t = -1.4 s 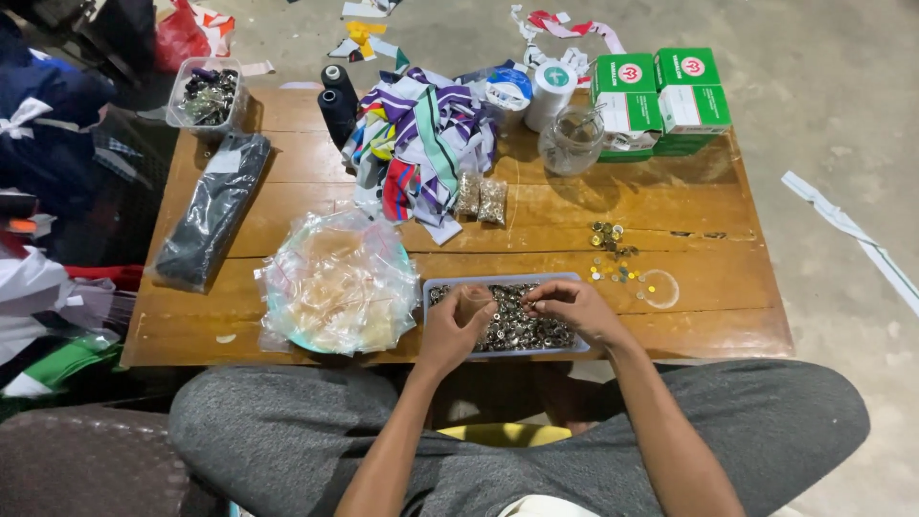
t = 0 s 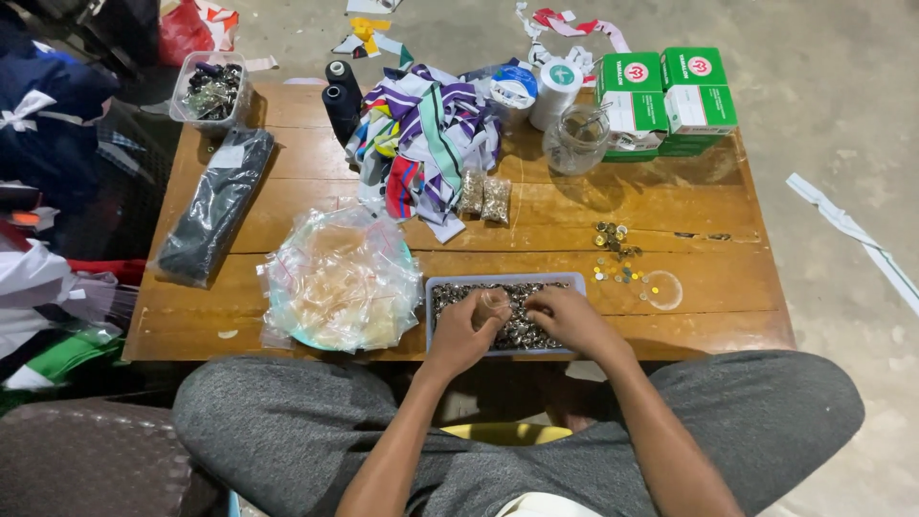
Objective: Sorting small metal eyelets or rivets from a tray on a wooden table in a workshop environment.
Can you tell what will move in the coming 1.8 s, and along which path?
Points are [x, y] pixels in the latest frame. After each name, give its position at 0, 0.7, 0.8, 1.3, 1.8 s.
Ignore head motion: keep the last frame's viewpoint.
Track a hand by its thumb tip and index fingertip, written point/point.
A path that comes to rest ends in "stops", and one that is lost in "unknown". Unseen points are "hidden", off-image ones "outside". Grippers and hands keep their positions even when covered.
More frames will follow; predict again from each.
left hand: [502, 322]/[504, 305] [513, 322]/[509, 305] [513, 324]/[508, 307] [517, 323]/[511, 308] [525, 330]/[513, 305]

